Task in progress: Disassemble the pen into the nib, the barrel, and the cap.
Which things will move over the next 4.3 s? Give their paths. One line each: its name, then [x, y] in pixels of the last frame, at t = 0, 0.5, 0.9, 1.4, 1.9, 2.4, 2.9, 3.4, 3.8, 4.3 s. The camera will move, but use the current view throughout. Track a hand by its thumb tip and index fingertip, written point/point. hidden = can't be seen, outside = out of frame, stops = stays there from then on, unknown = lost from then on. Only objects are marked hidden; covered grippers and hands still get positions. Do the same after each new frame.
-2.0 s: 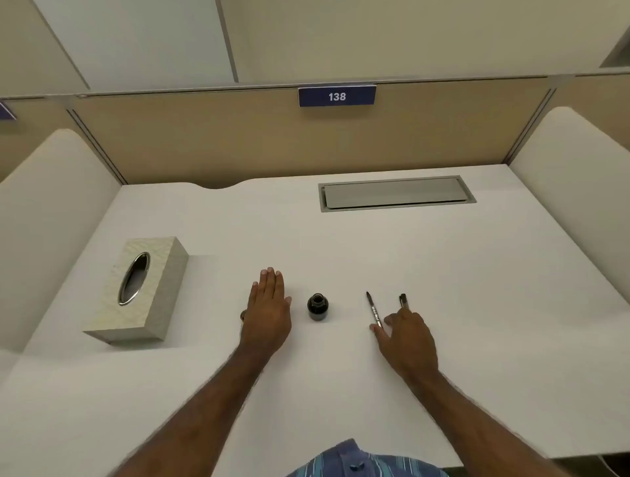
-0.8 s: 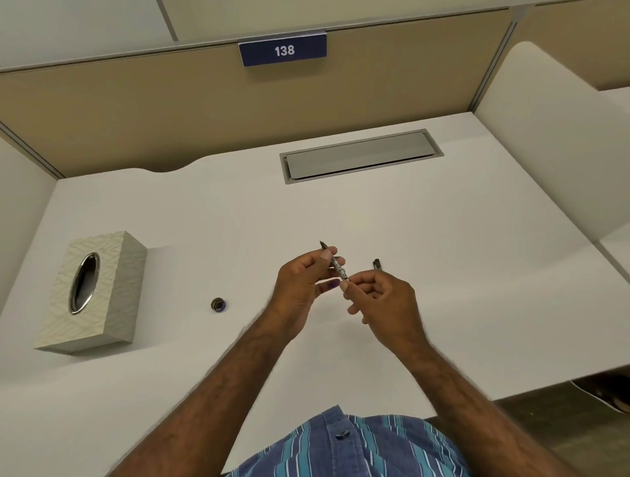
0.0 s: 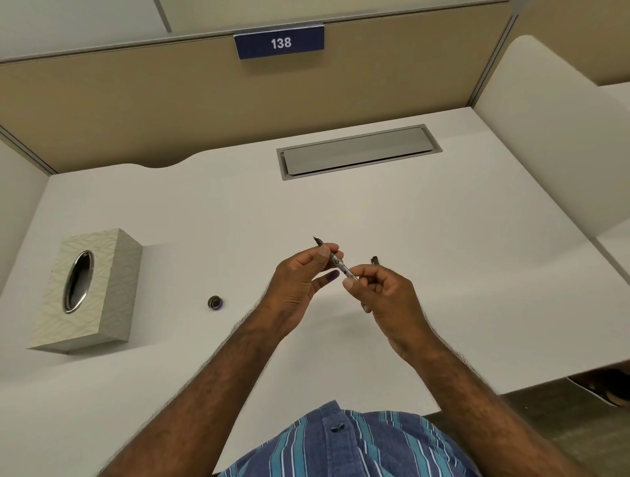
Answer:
silver patterned pen barrel: [350, 274] [348, 273] [345, 276] [342, 278] [346, 289] [344, 284] [344, 285] [343, 292] [342, 290] [353, 302]
left hand: [325, 251]/[337, 251] [322, 247]/[334, 248] [320, 249]/[333, 249] [318, 252]/[331, 252] [318, 256]/[331, 256] [319, 256]/[333, 255] [318, 254]/[331, 253] [315, 254]/[328, 254] stops
right hand: [348, 280]/[351, 274] [350, 279]/[350, 271] [352, 280]/[350, 272] [349, 284]/[347, 277] [352, 284]/[345, 281] [346, 289]/[345, 283] [350, 283]/[345, 279] [348, 285]/[341, 282] stops

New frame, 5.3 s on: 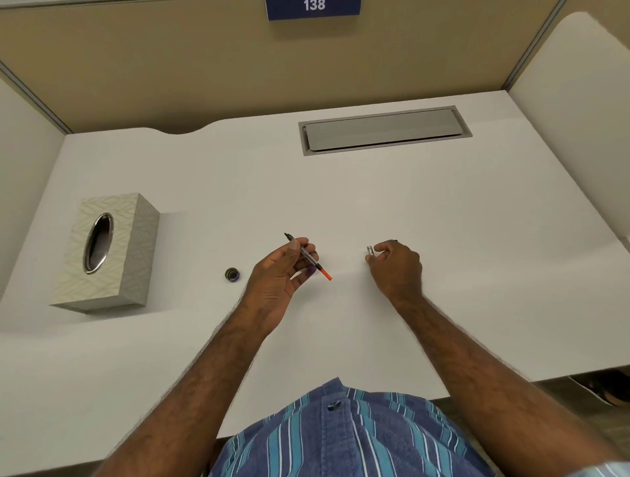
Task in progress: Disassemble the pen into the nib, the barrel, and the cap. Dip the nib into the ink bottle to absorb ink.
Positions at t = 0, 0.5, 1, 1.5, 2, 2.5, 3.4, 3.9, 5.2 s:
pen nib section with red-tipped converter: [306, 255] [293, 251] [297, 244] [311, 236] [324, 248] [318, 248] [306, 242] stops
silver patterned pen barrel: [371, 255] [364, 253] [338, 271] stops
left hand: [296, 245]/[308, 245] [282, 241]/[293, 241] [287, 238]/[300, 237] [276, 239]/[288, 238] [269, 249]/[275, 245] [274, 250]/[281, 248] [298, 243]/[307, 241] [301, 245]/[308, 242] [306, 248]/[310, 245]
right hand: [370, 255]/[375, 251] [366, 255]/[375, 252] [322, 262]/[323, 270] [335, 250]/[337, 256] [346, 251]/[351, 258] [337, 244]/[338, 245] [313, 230]/[308, 229] [310, 229]/[306, 228] [306, 227]/[305, 228]

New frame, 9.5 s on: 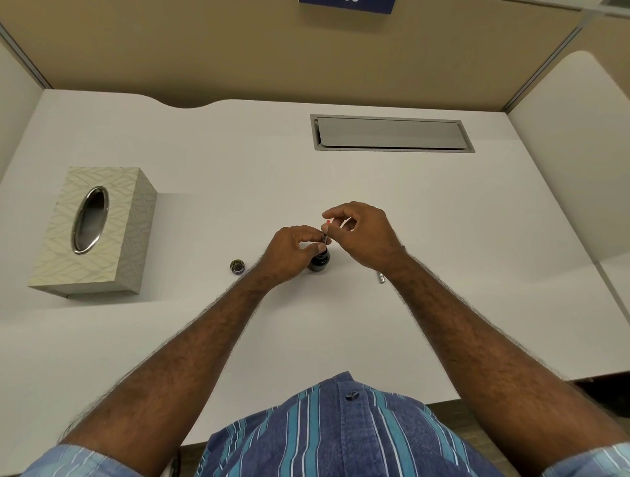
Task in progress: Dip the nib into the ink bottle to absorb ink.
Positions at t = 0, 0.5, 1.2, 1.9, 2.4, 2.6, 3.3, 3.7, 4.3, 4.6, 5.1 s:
pen nib section with red-tipped converter: [325, 239] [325, 239] [325, 239] [325, 239] [326, 238] [325, 238] [335, 238] [346, 239] [349, 249] [351, 253] [351, 255]
left hand: [321, 246]/[327, 242] [321, 246]/[327, 242] [321, 246]/[328, 241] [319, 245]/[326, 242] [319, 245]/[327, 242] [320, 245]/[327, 242] [311, 243]/[319, 238] [308, 242]/[314, 236] [314, 256]/[317, 261] [338, 265]/[340, 268] [345, 259]/[347, 259]
right hand: [328, 226]/[326, 221] [328, 227]/[326, 225] [328, 227]/[331, 227] [330, 226]/[326, 223] [328, 225]/[330, 228] [329, 225]/[331, 226] [346, 228]/[346, 229] [362, 232]/[362, 231] [371, 251]/[371, 248] [372, 261]/[372, 258] [371, 269]/[365, 268]

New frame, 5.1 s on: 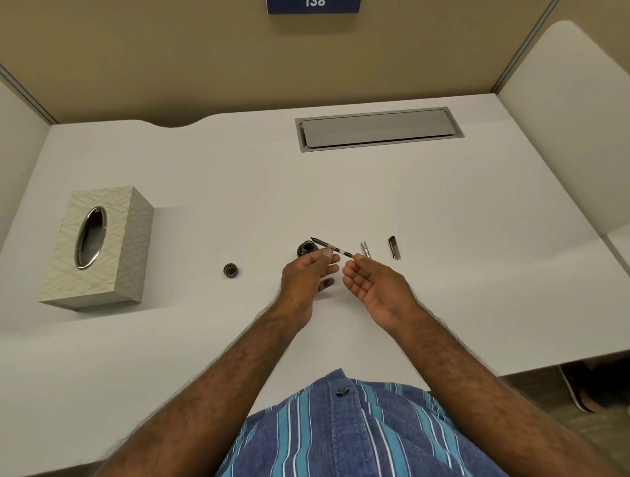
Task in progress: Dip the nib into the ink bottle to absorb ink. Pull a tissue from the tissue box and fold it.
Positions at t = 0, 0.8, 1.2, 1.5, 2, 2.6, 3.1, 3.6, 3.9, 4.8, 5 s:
pen nib section with red-tipped converter: [336, 249] [324, 249] [310, 246] [285, 244] [233, 230] [218, 217] [218, 218] [221, 220] [223, 220] stops
left hand: [329, 253]/[332, 253] [326, 250]/[327, 256] [309, 248]/[310, 254] [277, 245]/[281, 250] [130, 218]/[137, 224] [87, 231]/[102, 226] [92, 244]/[93, 234] [88, 242]/[95, 241] [90, 249]/[95, 243] [93, 238]/[99, 234] [96, 230]/[93, 227]
right hand: [355, 260]/[351, 261] [332, 263]/[331, 257] [314, 259]/[315, 257] [289, 254]/[288, 256] [235, 239]/[236, 243] [222, 227]/[224, 231] [222, 228]/[224, 232] [225, 230]/[227, 234] [227, 230]/[229, 234] stops

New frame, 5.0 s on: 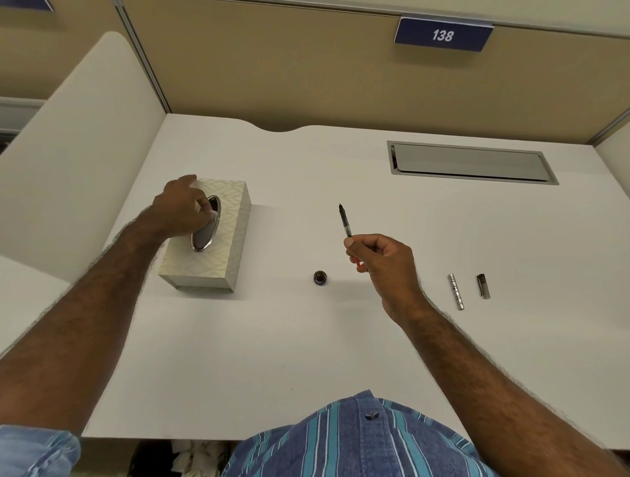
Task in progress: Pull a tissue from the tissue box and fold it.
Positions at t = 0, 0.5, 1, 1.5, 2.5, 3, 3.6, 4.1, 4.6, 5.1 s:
pen nib section with red-tipped converter: [348, 232] [353, 231] [358, 230] [376, 237] [407, 251] stops
white paper tissue: [205, 231] [202, 212] [201, 195] [269, 233] [331, 328] [340, 336] [344, 340] [339, 344] [351, 349] [351, 353]
left hand: [210, 217]/[207, 214] [202, 195]/[200, 197] [198, 158]/[203, 164] [251, 185]/[249, 194] [314, 296]/[307, 300] [319, 321]/[313, 318] [337, 330]/[327, 329] [338, 346]/[310, 327] [338, 320]/[332, 320] [359, 342]/[341, 320]
right hand: [351, 242]/[350, 246] [355, 241]/[354, 245] [360, 241]/[359, 246] [378, 247]/[376, 251] [409, 260]/[406, 265] stops

